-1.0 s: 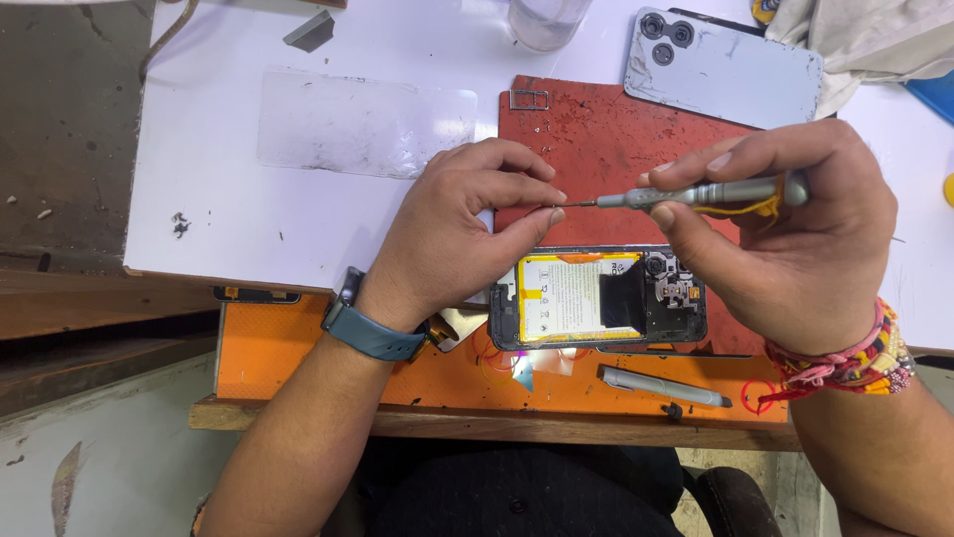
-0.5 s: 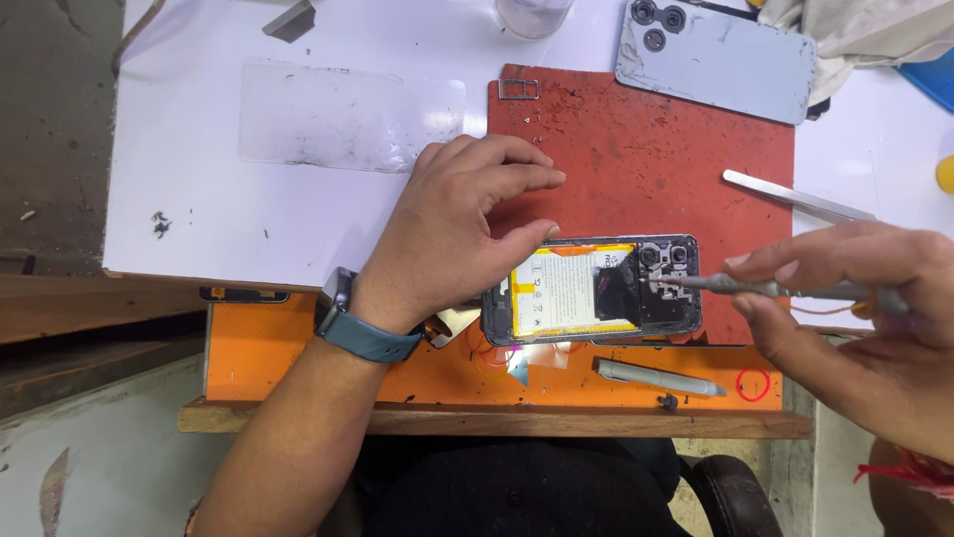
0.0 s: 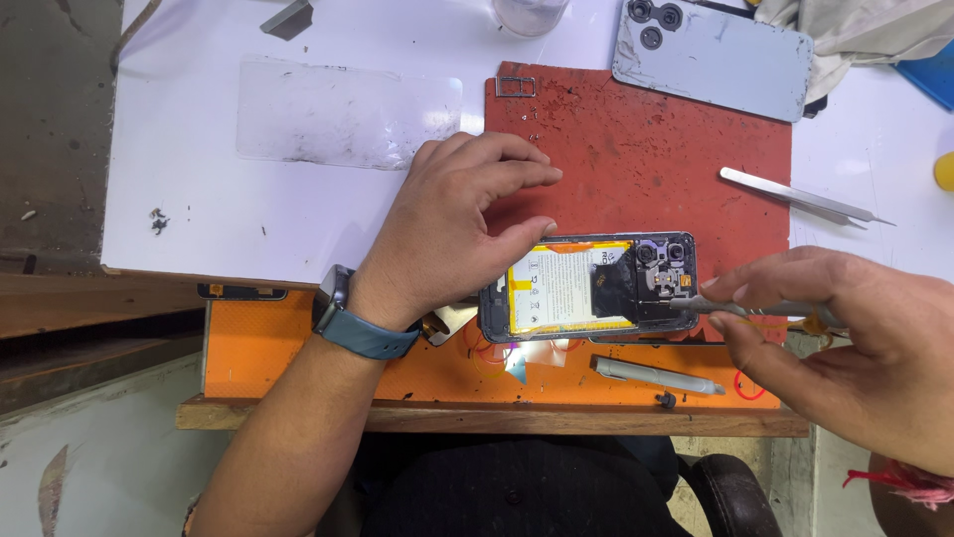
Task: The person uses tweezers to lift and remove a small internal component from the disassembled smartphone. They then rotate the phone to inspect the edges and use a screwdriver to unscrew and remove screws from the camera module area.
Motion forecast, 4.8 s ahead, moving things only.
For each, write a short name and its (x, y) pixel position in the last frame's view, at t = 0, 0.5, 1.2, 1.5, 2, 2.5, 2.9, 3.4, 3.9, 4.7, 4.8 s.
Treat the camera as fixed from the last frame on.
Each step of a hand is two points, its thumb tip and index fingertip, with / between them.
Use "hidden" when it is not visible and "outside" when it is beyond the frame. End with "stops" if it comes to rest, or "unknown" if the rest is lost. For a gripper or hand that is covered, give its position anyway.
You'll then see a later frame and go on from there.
grey precision screwdriver with yellow band: (753, 307) (755, 302) (743, 294) (739, 296) (735, 288) (708, 151) (651, 117) (681, 157) (680, 181) (672, 200) (674, 199)
left hand: (546, 227)/(551, 181) (543, 222)/(549, 182) (540, 216)/(544, 184) (539, 215)/(542, 184) (538, 212)/(545, 178) (483, 164)/(503, 79) (497, 166)/(521, 114) (545, 208)/(545, 182) (543, 211)/(547, 197) stops
right hand: (732, 322)/(746, 280) (718, 321)/(730, 270) (717, 322)/(755, 269) (724, 342)/(738, 284) (724, 322)/(740, 268) (685, 162)/(742, 128) (637, 121)/(683, 84) (661, 163)/(718, 120) (664, 186)/(719, 149) (639, 211)/(695, 179) (638, 211)/(697, 179)

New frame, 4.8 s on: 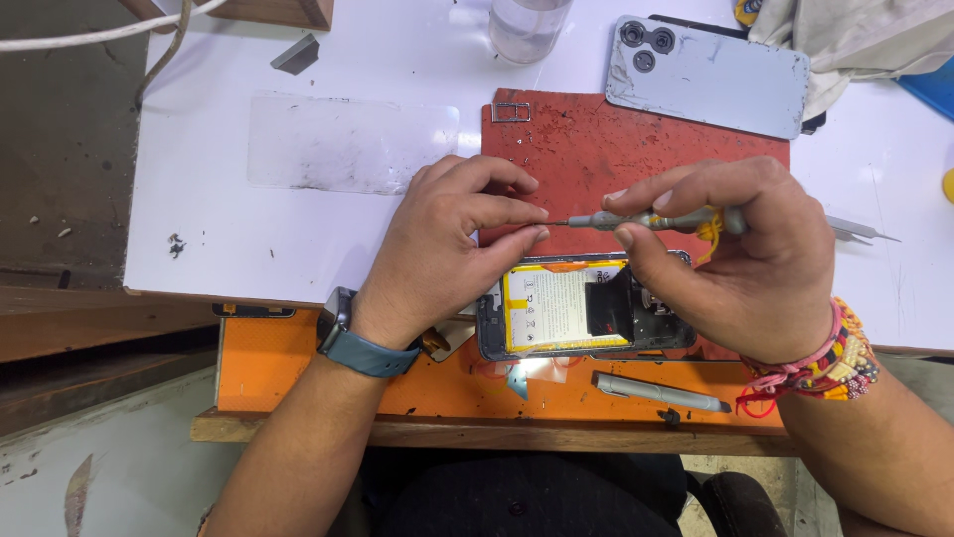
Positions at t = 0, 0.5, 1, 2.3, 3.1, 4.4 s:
grey precision screwdriver with yellow band: (659, 221) (759, 274) (745, 279) (729, 280) (723, 271) (819, 247)
left hand: (539, 237)/(542, 222) (545, 256)/(549, 200) (544, 256)/(549, 201) (545, 244)/(549, 195) (504, 197)/(507, 124) (520, 503)/(516, 477)
right hand: (627, 232)/(678, 202) (734, 283)/(784, 240) (713, 299)/(737, 266) (707, 313)/(697, 259) (690, 295)/(707, 254) (790, 259)/(870, 166)

